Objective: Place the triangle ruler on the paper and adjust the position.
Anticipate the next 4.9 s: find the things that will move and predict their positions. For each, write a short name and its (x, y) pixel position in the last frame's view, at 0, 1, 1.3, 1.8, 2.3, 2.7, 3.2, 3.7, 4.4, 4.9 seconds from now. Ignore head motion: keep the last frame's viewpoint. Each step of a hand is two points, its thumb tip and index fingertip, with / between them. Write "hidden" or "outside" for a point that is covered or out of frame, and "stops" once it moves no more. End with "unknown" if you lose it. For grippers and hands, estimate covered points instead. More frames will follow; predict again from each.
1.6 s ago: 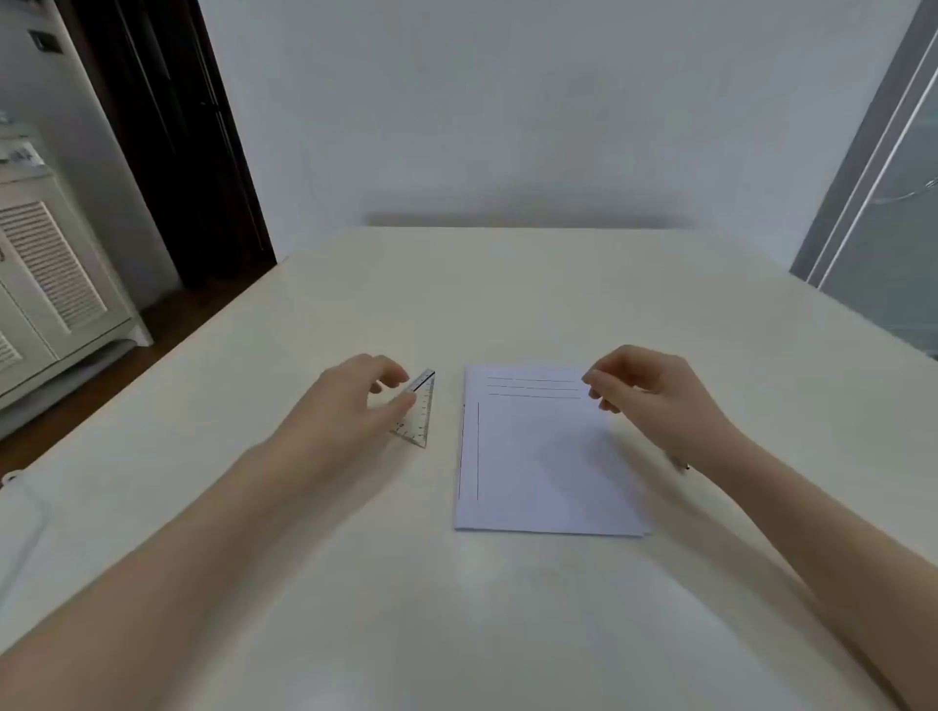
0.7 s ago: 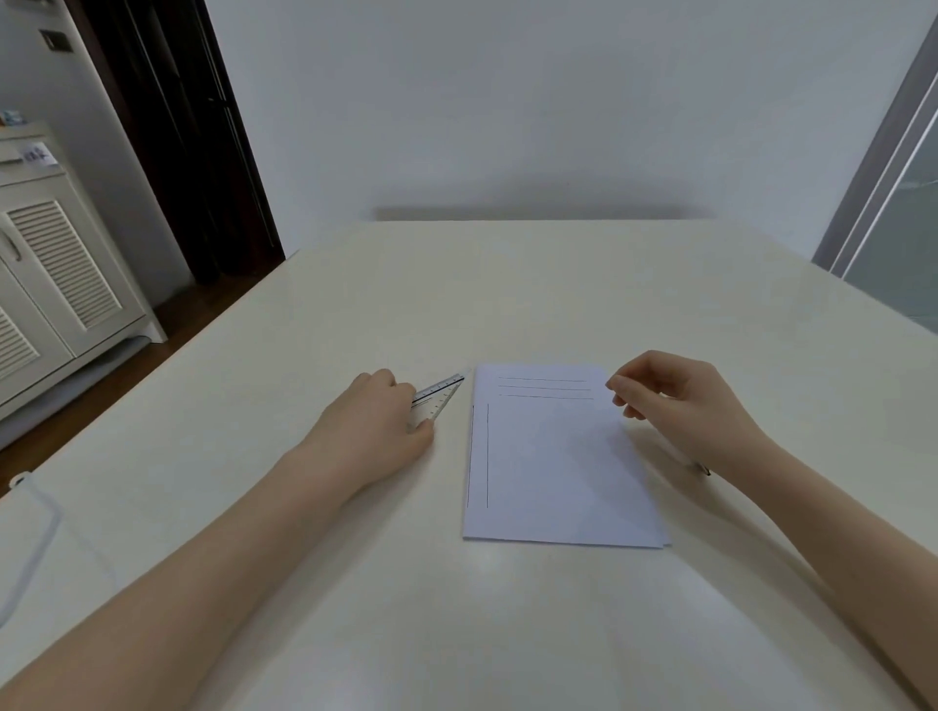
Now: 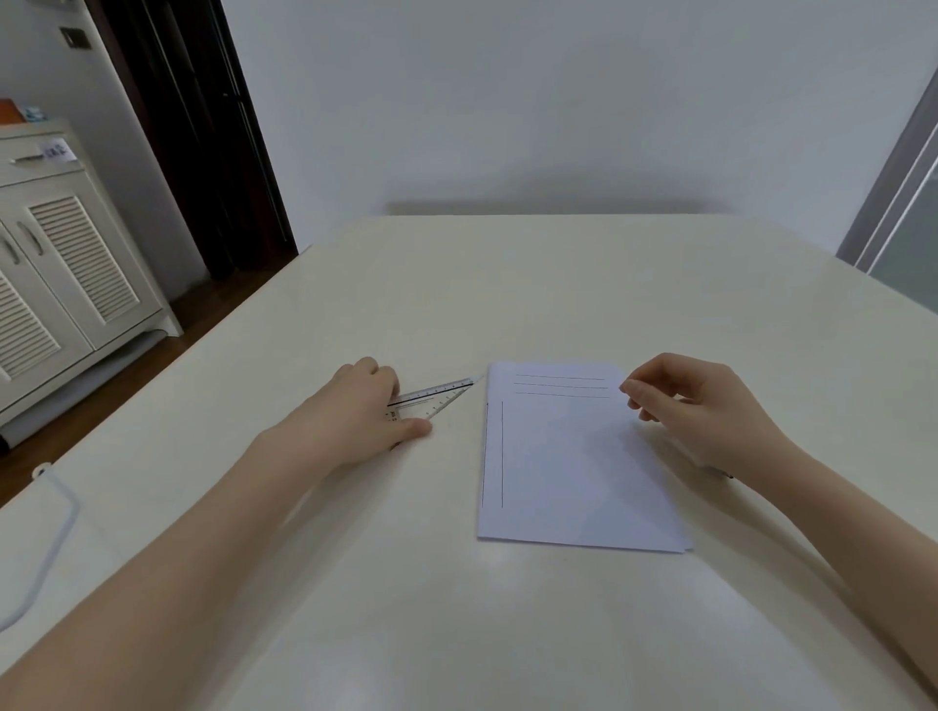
clear plastic triangle ruler: (422, 403) (410, 406) (408, 411) (410, 413) (409, 414) (412, 397) (449, 377) (549, 432) (546, 428) (549, 419)
left hand: (429, 418)/(392, 399) (419, 425)/(385, 386) (411, 440)/(397, 395) (404, 441)/(395, 395) (404, 441)/(396, 393) (419, 413)/(403, 384) (455, 384)/(450, 355) (553, 449)/(553, 410) (527, 471)/(545, 449) (549, 451)/(561, 414)
right hand: (628, 385)/(627, 397) (518, 379)/(515, 377) (473, 376)/(470, 363) (465, 377)/(471, 375) (462, 377)/(480, 372) (459, 360)/(478, 354) (518, 346)/(508, 352) (619, 411)/(610, 415) (613, 428)/(599, 421) (612, 427)/(610, 418)

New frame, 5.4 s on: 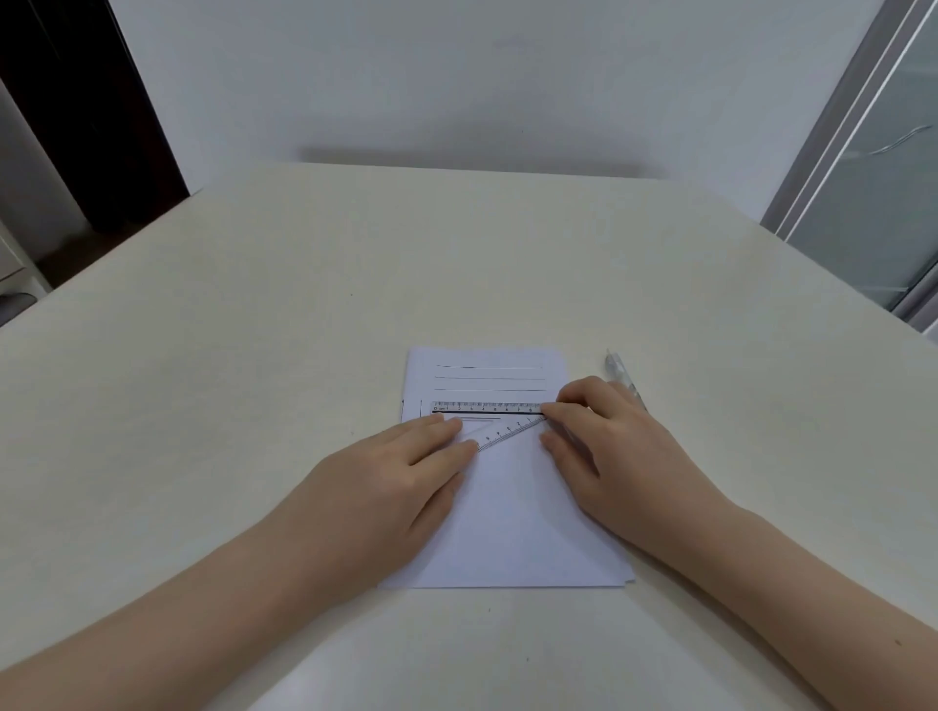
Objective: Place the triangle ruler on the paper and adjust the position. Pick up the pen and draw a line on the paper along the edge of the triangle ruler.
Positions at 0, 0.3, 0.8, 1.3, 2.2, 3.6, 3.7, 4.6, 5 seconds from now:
clear retractable pen: (626, 381) (626, 381) (626, 381) (626, 381) (626, 381) (655, 347) (659, 354) (691, 385) (687, 392)
left hand: (460, 467)/(463, 462) (456, 467)/(462, 454) (450, 470)/(467, 453) (468, 470)/(477, 447) stops
right hand: (550, 431)/(548, 417) (553, 435)/(548, 422) (552, 434)/(550, 422) (553, 431)/(549, 418) (598, 383)/(588, 373) (649, 331)/(641, 342) (649, 331)/(638, 328) (715, 287)/(717, 382) (708, 294)/(718, 383)

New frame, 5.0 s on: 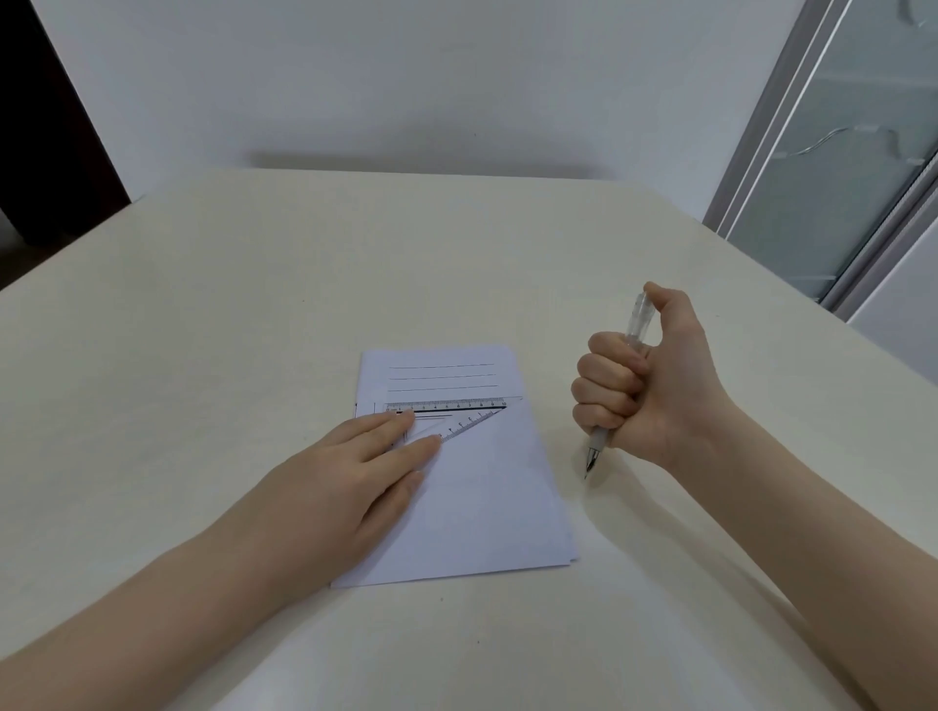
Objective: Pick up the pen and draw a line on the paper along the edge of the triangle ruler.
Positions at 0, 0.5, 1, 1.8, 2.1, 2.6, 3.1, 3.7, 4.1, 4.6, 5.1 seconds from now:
clear plastic triangle ruler: (431, 419) (430, 420) (425, 420) (418, 417) stops
clear retractable pen: (620, 380) (617, 362) (563, 337) (457, 316) (459, 327) (451, 324) (447, 325) (441, 331) stops
left hand: (421, 455)/(430, 448) (410, 473)/(432, 446) (411, 470)/(432, 444) (399, 469)/(425, 448) stops
right hand: (637, 288)/(649, 370) (586, 302)/(550, 340) (562, 278)/(505, 359) (421, 341)/(424, 358) (425, 350)/(434, 368) (417, 365)/(412, 365) (419, 368)/(413, 381) (414, 371)/(411, 386) stops

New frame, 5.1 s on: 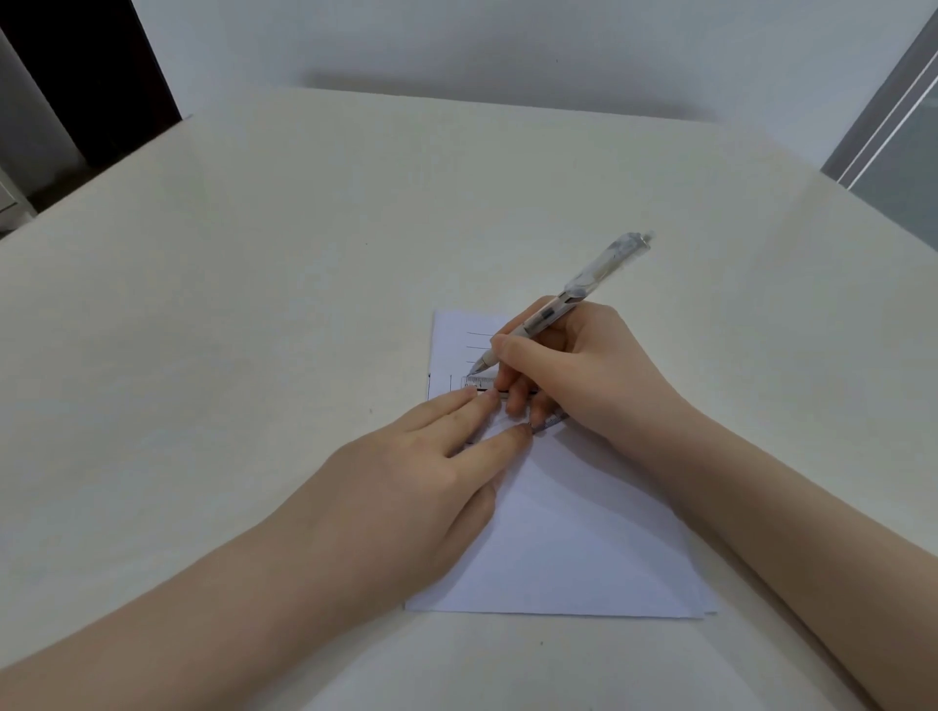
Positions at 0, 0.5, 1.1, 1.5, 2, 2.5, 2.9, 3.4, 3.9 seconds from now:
clear retractable pen: (561, 303) (560, 303) (558, 292) (569, 289) (592, 290) (614, 291) (635, 298) (659, 299) (689, 303)
right hand: (498, 342)/(496, 360) (498, 342)/(494, 361) (507, 347)/(504, 359) (518, 341)/(518, 350) (537, 343)/(539, 353) (560, 345)/(556, 359) (579, 351)/(574, 365) (601, 353)/(594, 368) (624, 353)/(614, 370)

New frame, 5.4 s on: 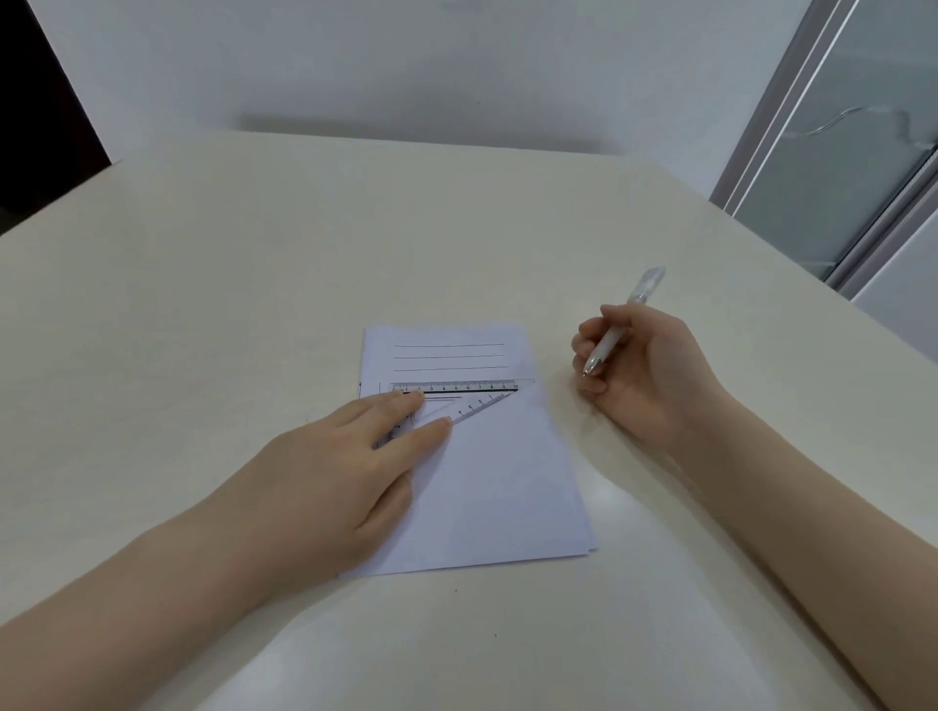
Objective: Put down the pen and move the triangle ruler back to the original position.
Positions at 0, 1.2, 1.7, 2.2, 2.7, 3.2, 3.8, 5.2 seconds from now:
clear plastic triangle ruler: (438, 402) (437, 411) (437, 410) (437, 411) (437, 411) (437, 411) (432, 417) (252, 385)
clear retractable pen: (626, 321) (636, 343) (656, 370) (646, 362) (615, 385) (626, 391) stops
left hand: (400, 461)/(438, 424) (398, 462)/(434, 442) (399, 463)/(433, 441) (397, 461)/(433, 442) (397, 464)/(433, 443) (399, 465)/(433, 443) (410, 470)/(435, 444) (207, 413)/(249, 389)
right hand: (595, 316)/(589, 337) (684, 243)/(605, 303) (659, 272)/(666, 347) (613, 285)/(585, 338) (584, 322)/(577, 340) (589, 326)/(592, 321) (544, 358)/(563, 308) (492, 437)/(523, 377)

